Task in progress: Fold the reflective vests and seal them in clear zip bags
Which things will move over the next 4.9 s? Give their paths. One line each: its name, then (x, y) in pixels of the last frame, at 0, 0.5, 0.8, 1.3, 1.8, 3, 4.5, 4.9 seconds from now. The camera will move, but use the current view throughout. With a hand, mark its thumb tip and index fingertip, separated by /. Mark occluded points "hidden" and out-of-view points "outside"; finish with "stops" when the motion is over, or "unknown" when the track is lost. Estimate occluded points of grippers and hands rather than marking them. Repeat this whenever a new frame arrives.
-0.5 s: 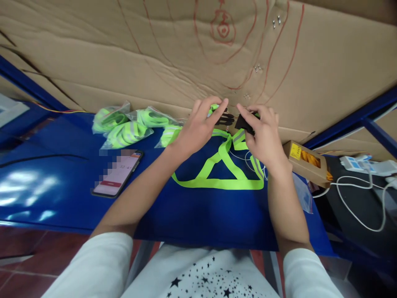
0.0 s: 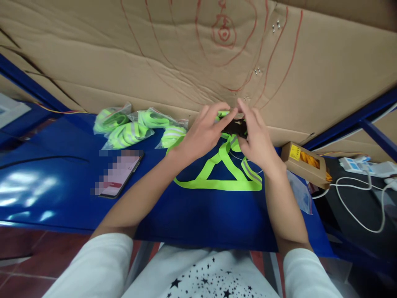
neon green reflective strap vest: (222, 156) (224, 152) (223, 150) (221, 143) (227, 148) (230, 160) (221, 161) (234, 151)
left hand: (229, 131)/(241, 109) (233, 144)/(240, 126) (244, 152)/(241, 142) (220, 105)/(237, 121) (248, 142)/(243, 130) (245, 163)/(250, 149) (236, 161)/(241, 147) (244, 175)/(247, 172)
right hand: (240, 134)/(234, 100) (244, 127)/(254, 95) (244, 137)/(250, 91) (251, 136)/(235, 130) (249, 123)/(241, 120) (252, 112)/(248, 119) (220, 143)/(221, 137) (242, 129)/(239, 137)

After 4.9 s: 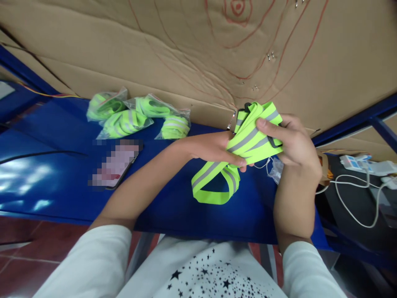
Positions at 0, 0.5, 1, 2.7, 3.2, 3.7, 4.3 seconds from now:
neon green reflective strap vest: (243, 145) (261, 140) (301, 129) (252, 139) (321, 114) (281, 132) (260, 147)
left hand: (253, 171)/(255, 167) (255, 149)/(238, 158) (247, 171)/(248, 163) (252, 163)/(255, 162) (248, 138)/(246, 130) unknown
right hand: (255, 120)/(248, 130) (272, 125)/(293, 95) (330, 110)/(382, 63) (264, 115)/(258, 106) unknown

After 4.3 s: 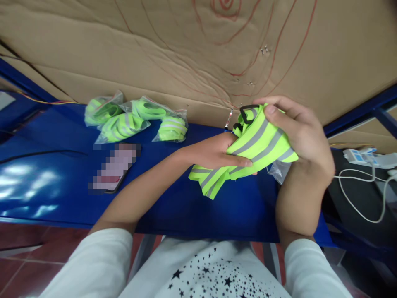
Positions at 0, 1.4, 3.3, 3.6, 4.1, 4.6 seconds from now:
neon green reflective strap vest: (256, 145) (245, 153) (242, 147) (246, 142) (240, 141) (235, 135)
left hand: (258, 167)/(258, 168) (252, 171)/(256, 172) (248, 162)/(251, 152) (242, 173)/(251, 162) (254, 158)/(255, 143) (248, 157)/(245, 146)
right hand: (261, 108)/(255, 111) (244, 119)/(245, 111) (241, 138)/(238, 114) (237, 144)/(237, 97) (226, 160)/(230, 102) (221, 134)/(222, 100)

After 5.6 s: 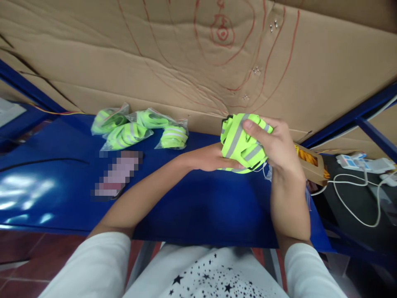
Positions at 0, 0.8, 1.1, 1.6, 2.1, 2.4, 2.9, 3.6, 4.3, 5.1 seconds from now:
neon green reflective strap vest: (244, 142) (235, 136) (227, 125) (231, 120) (228, 118) (232, 125) (237, 159) (201, 164) (215, 192) (217, 196)
clear zip bag: (308, 199) (308, 199) (308, 199) (308, 199) (308, 199) (308, 199) (308, 199) (270, 170) (269, 174) (223, 164)
left hand: (243, 168)/(249, 160) (242, 159)/(246, 154) (240, 149)/(235, 154) (241, 128)/(236, 117) (230, 122)/(227, 114) (231, 133)/(222, 121) (244, 162)/(236, 151) (204, 167)/(203, 157) (211, 201)/(219, 181) (215, 205)/(223, 185)
right hand: (242, 120)/(237, 126) (251, 120)/(231, 118) (218, 132)/(223, 110) (235, 114)/(234, 120) (228, 123)/(227, 122) (230, 133)/(233, 127) (240, 159)/(235, 155) (274, 185)/(265, 172) (271, 198)/(272, 196) (224, 192)/(222, 188)

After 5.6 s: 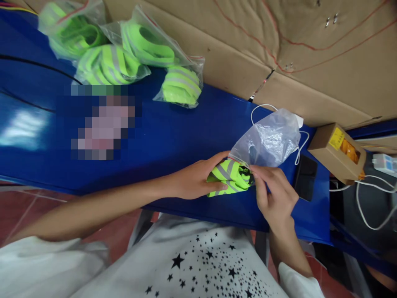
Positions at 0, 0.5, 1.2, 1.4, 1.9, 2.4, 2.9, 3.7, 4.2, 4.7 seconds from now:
neon green reflective strap vest: (230, 177) (233, 186) (229, 165) (231, 164) (227, 155) (243, 161) (240, 149) (251, 178) (221, 191) (213, 197)
clear zip bag: (268, 141) (250, 146) (262, 138) (269, 135) (262, 131) (303, 126) (237, 139) (254, 178) (225, 184) (222, 189)
left hand: (230, 186)/(237, 158) (230, 195)/(242, 171) (233, 174)/(227, 157) (233, 176)/(226, 158) (229, 172)/(220, 151) (231, 185)/(234, 152) (239, 186)/(240, 173) (232, 222)/(246, 176) (241, 170)/(243, 164) (238, 175)/(241, 167)
right hand: (256, 176)/(248, 168) (259, 171)/(247, 166) (246, 184)/(238, 171) (237, 188)/(232, 175) (237, 189)/(234, 177) (236, 181)/(243, 167) (244, 170)/(246, 157) (249, 174)/(260, 173) (247, 181)/(246, 175) (245, 190)/(239, 173)

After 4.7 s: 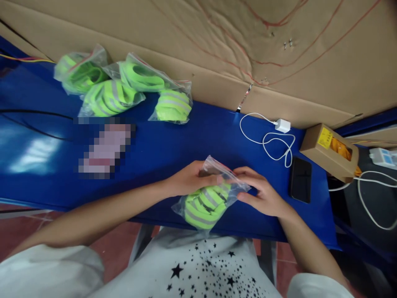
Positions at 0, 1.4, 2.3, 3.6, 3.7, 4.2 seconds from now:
neon green reflective strap vest: (205, 205) (208, 198) (214, 208) (220, 218) (219, 220) (223, 160)
clear zip bag: (209, 197) (210, 191) (214, 202) (221, 214) (220, 217) (226, 154)
left hand: (226, 183)/(232, 174) (216, 156)/(223, 163) (229, 193)/(232, 173) (233, 211)/(242, 183) (233, 215)/(242, 188) (222, 166)/(217, 141)
right hand: (236, 196)/(228, 180) (237, 175)/(240, 180) (234, 182)/(236, 185) (232, 185)/(229, 182) (233, 187)/(230, 185) (262, 164)/(274, 143)

